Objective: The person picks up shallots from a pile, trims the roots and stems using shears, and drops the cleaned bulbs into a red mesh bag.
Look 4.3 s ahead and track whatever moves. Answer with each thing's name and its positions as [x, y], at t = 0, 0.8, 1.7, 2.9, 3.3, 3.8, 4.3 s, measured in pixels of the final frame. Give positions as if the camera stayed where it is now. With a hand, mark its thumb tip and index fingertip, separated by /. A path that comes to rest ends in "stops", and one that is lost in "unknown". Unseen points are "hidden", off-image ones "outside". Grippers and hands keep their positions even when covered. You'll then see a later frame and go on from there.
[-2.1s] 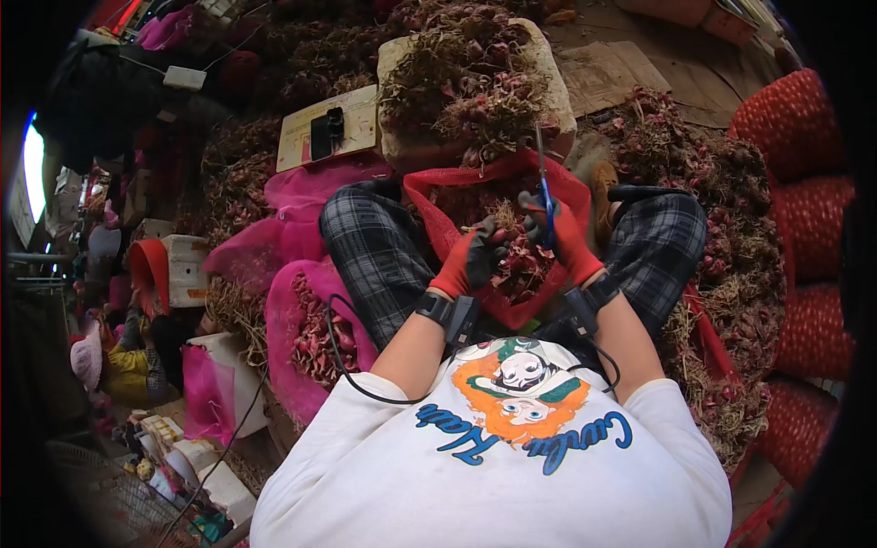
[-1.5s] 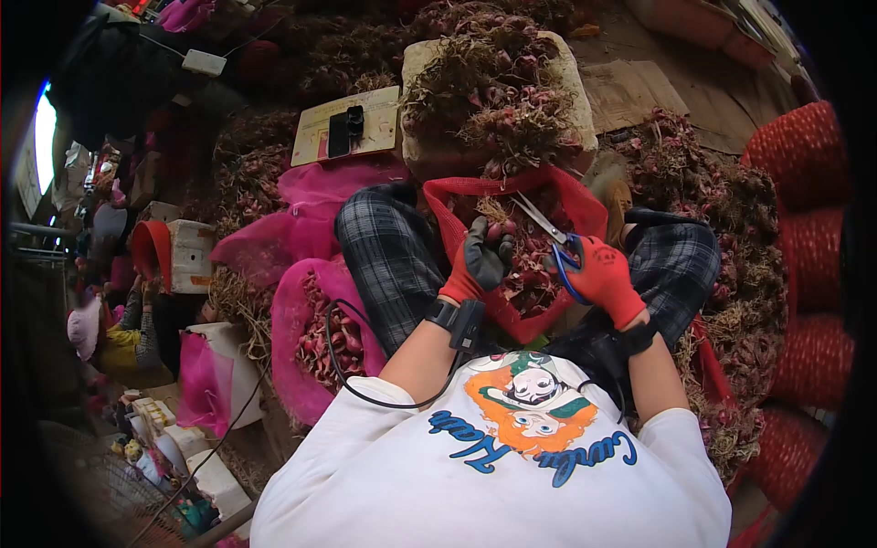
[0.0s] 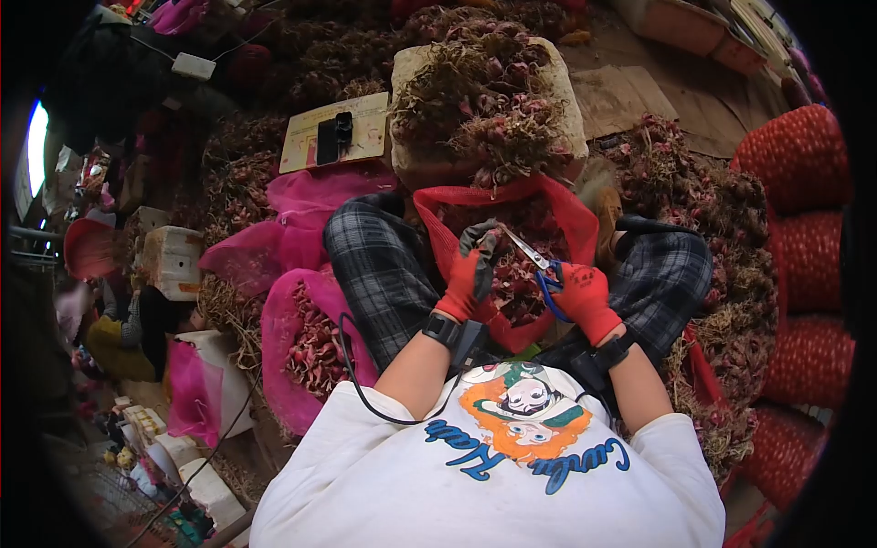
blue-handled shears: [543, 264] [548, 267] [549, 226] [538, 256] [544, 263] [531, 234] [560, 221]
small bunch of shallots: [488, 236] [491, 234] [511, 255] [480, 233] [483, 241] [502, 251] [527, 235]
left hand: [490, 238]/[489, 225] [496, 242]/[487, 209] [503, 245]/[504, 245] [473, 225]/[479, 221] [473, 224]/[482, 227] [496, 240]/[504, 242] [500, 238]/[509, 225]
right hand: [547, 289]/[561, 273] [550, 291]/[565, 277] [534, 258]/[533, 247] [536, 273]/[551, 252] [558, 288]/[561, 264] [522, 266]/[516, 258] [550, 229]/[543, 230]

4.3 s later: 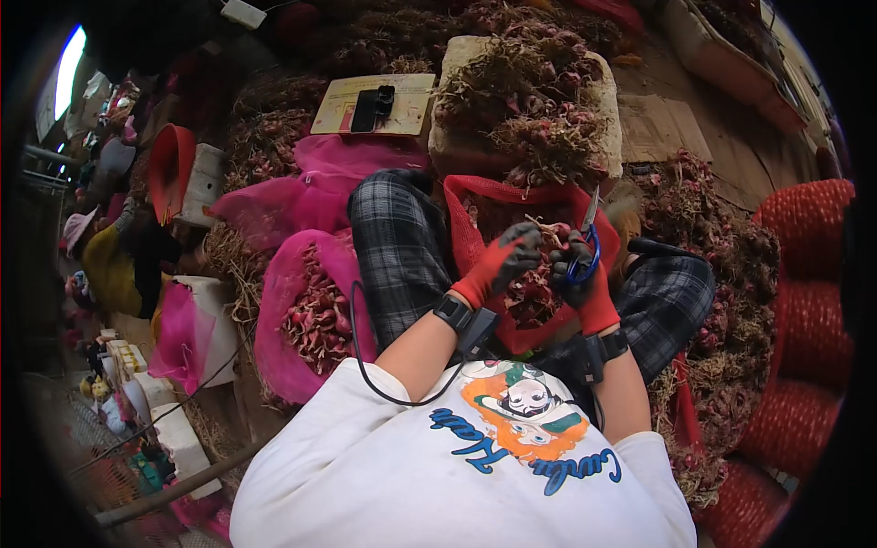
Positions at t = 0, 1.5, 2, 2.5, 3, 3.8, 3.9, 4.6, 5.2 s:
blue-handled shears: [586, 233] [566, 233] [593, 233] [572, 244] [579, 226] [621, 233] [605, 238] [565, 242] [569, 282]
small bunch of shallots: [552, 240] [538, 250] [576, 239] [557, 254] [544, 245] [590, 234] [575, 238] [520, 241] [511, 249]
left hand: [525, 237]/[536, 226] [522, 291]/[533, 271] [543, 253]/[548, 240] [542, 265]/[546, 253] [531, 257]/[527, 246] [541, 282]/[542, 268] [552, 259]/[559, 246] [511, 219]/[518, 238] [510, 221]/[514, 240]
right hand: [575, 239]/[568, 239] [553, 252]/[547, 243] [578, 252]/[574, 245] [560, 261]/[548, 261] [563, 253]/[563, 253] [611, 229]/[603, 236] [600, 235]/[591, 241] [557, 263]/[566, 247] [576, 309]/[588, 288]

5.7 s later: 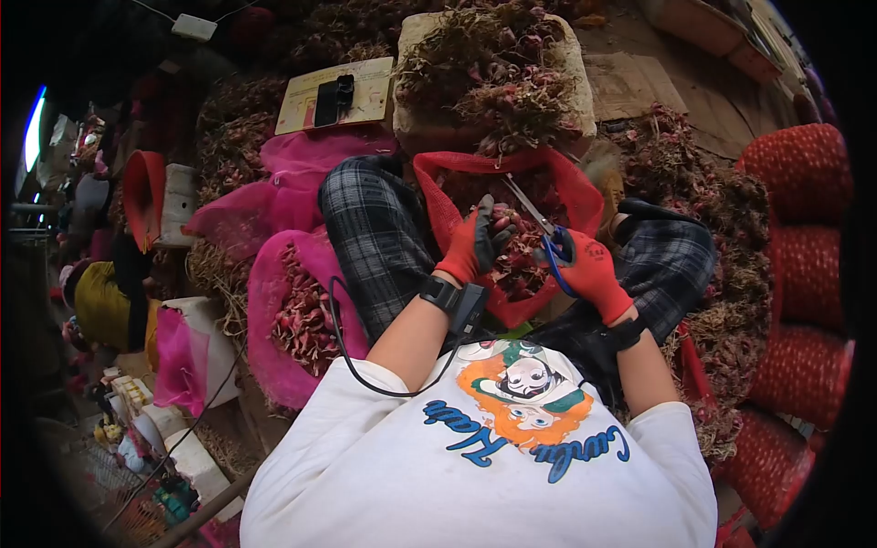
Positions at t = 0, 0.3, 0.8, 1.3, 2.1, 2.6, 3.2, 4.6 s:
blue-handled shears: [550, 232] [549, 222] [552, 238] [552, 234] [559, 223] [560, 210] [549, 220] [576, 209]
small bunch of shallots: [500, 219] [504, 210] [495, 209] [498, 216] [508, 219] [532, 232] [535, 234] [544, 219]
left hand: [488, 197]/[502, 204] [489, 195]/[501, 202] [481, 195]/[496, 198] [487, 193]/[502, 204] [505, 213]/[510, 212] [521, 218]/[525, 212] [525, 241]/[530, 225] [518, 220]/[521, 212]
right hand: [545, 255]/[554, 234] [545, 247]/[557, 232] [562, 269]/[571, 244] [555, 265]/[568, 237] [560, 247]/[564, 239] [539, 244]/[542, 228] [546, 246]/[551, 226] [555, 235]/[559, 211]

